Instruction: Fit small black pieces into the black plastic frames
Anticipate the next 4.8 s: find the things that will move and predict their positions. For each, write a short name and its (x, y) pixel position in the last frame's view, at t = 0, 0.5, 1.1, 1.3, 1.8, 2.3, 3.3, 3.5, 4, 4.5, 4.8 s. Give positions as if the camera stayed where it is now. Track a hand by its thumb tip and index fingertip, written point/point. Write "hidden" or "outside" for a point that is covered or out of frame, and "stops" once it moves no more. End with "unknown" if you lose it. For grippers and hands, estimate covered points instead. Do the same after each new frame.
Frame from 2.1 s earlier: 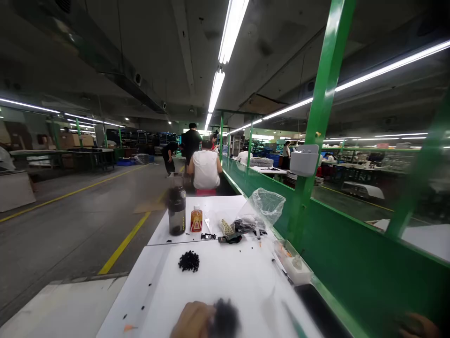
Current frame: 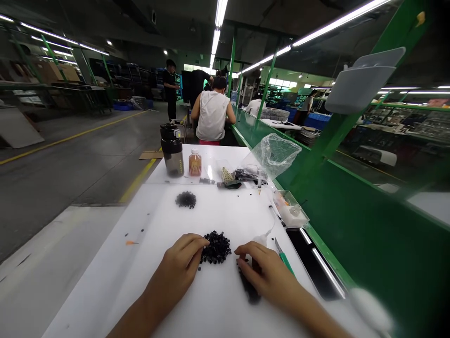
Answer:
black plastic frame: (250, 284) (250, 284) (250, 284) (250, 284) (252, 281) (257, 288) (253, 287) stops
small black piece: hidden (230, 253) (273, 295) (273, 297) (274, 299) (273, 305) (257, 306) (256, 308) hidden hidden hidden
left hand: (199, 247)/(211, 245) (195, 250)/(212, 245) (220, 275)/(233, 259) (243, 298)/(253, 279) (245, 302)/(254, 282) (241, 304)/(261, 289) (235, 308)/(258, 295) (236, 309)/(259, 297) (241, 308)/(259, 298) (240, 307)/(260, 292) (237, 307)/(260, 286)
right hand: (243, 261)/(235, 258) (237, 254)/(234, 257) (288, 300)/(274, 303) (287, 295)/(280, 301) (286, 303)/(279, 304) (284, 303)/(277, 307) (272, 313)/(260, 314) (278, 313)/(256, 308) (273, 327)/(250, 316) (265, 316)/(255, 323) (262, 314)/(255, 320)

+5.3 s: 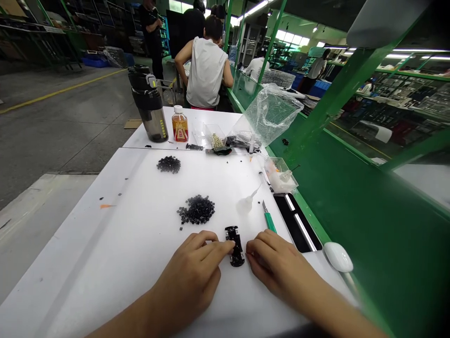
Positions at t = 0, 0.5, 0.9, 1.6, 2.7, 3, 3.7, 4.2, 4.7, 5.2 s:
small white glue bottle: (245, 205) (245, 205) (245, 205) (245, 205) (245, 205) (245, 205) (270, 217) (283, 236) stops
left hand: (209, 259)/(237, 243) (211, 257)/(238, 243) (212, 259)/(238, 243) (211, 263)/(239, 249) (215, 266)/(236, 249) (214, 265)/(236, 247) (213, 264)/(235, 267) (209, 259)/(237, 261) stops
right hand: (255, 251)/(251, 257) (257, 252)/(251, 254) (257, 253)/(252, 257) (258, 257)/(252, 263) (247, 274)/(230, 267) (250, 274)/(228, 266) (266, 202)/(259, 208) (276, 217)/(286, 241) (277, 217)/(289, 244) (274, 217)/(290, 244)

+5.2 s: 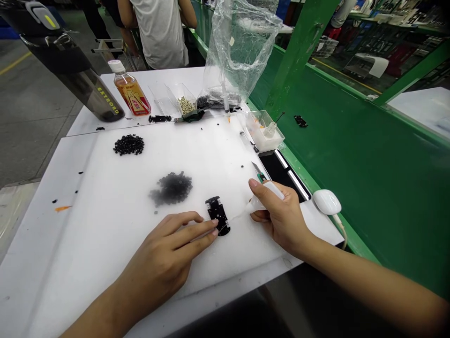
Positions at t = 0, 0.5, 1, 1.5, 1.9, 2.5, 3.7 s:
black plastic frame: (218, 216) (220, 216) (225, 214) (228, 210) (228, 209) (220, 215) (224, 212)
small white glue bottle: (265, 196) (264, 197) (258, 164) (236, 172) stops
thin dark applicator stick: (278, 119) (278, 119) (278, 119) (287, 105) (297, 91) (229, 209) (281, 106)
right hand: (251, 180)/(273, 204) (249, 181)/(270, 204) (258, 160)/(257, 153) (270, 152)/(264, 132) (306, 93)/(303, 86) (245, 188)/(239, 182) (293, 102)/(286, 96)

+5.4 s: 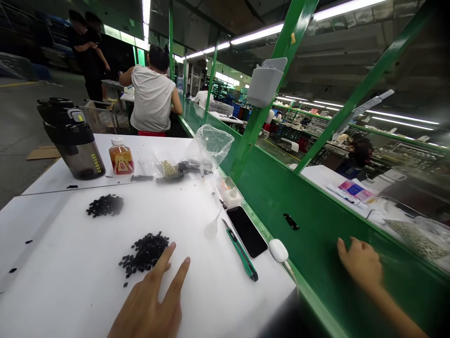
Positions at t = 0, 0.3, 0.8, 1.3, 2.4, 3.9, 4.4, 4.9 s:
black plastic frame: (290, 222) (293, 224) (227, 276) (193, 299) (192, 294) (193, 293) (192, 287) (194, 290)
left hand: (174, 293)/(188, 263) (174, 296)/(184, 272) (167, 300)/(182, 280) (169, 315)/(191, 302) (175, 311)/(196, 295) (167, 323)/(198, 281) (169, 326)/(200, 277) (171, 329)/(202, 286)
right hand: (331, 236)/(336, 237) (292, 225)/(299, 232) (251, 254)/(253, 244) (177, 251)/(166, 255) (221, 274)/(210, 271) (208, 305)/(204, 313) (218, 309)/(195, 309) (214, 325)/(192, 319)

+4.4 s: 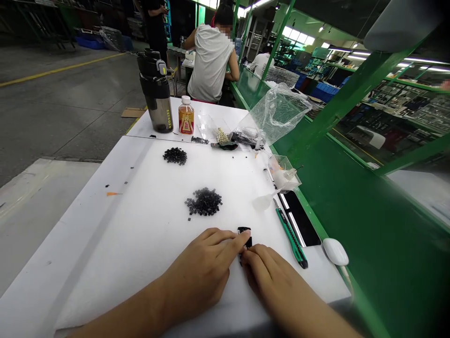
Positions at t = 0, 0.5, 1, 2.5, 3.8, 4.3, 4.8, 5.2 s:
black plastic frame: (245, 241) (245, 245) (245, 245) (246, 244) (244, 247) (241, 242) (241, 249) (240, 250)
left hand: (221, 261)/(252, 237) (222, 264)/(252, 244) (223, 264)/(251, 252) (231, 262)/(249, 265) (219, 261)/(250, 253) (233, 257)/(247, 238) (235, 255)/(243, 247) (235, 253)/(246, 251)
right hand: (262, 269)/(239, 259) (260, 279)/(240, 265) (258, 278)/(238, 269) (252, 265)/(252, 258) (259, 274)/(250, 258) (251, 264)/(243, 256) (254, 261)/(245, 253) (257, 260)/(247, 255)

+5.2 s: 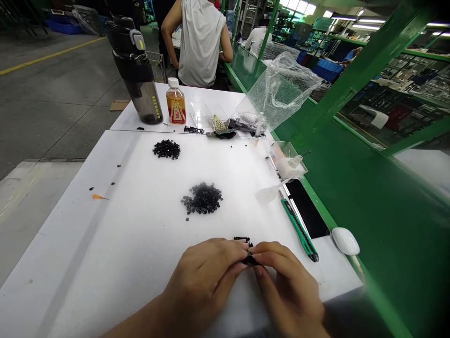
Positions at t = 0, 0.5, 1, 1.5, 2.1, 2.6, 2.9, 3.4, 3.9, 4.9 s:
left hand: (239, 258)/(253, 255) (238, 273)/(252, 265) (237, 265)/(246, 270) (224, 242)/(231, 245) (227, 244)/(239, 238) (226, 248)/(237, 243) (224, 247)/(238, 246) (229, 249)/(238, 245) (224, 247)/(235, 241) (228, 250)/(242, 246)
right hand: (265, 263)/(255, 260) (266, 274)/(255, 270) (266, 289)/(250, 279) (261, 273)/(253, 266) (261, 271)/(255, 263) (261, 272)/(256, 266) (260, 272)/(255, 267) (259, 272)/(254, 268) (259, 273)/(254, 268) (256, 276)/(256, 266)

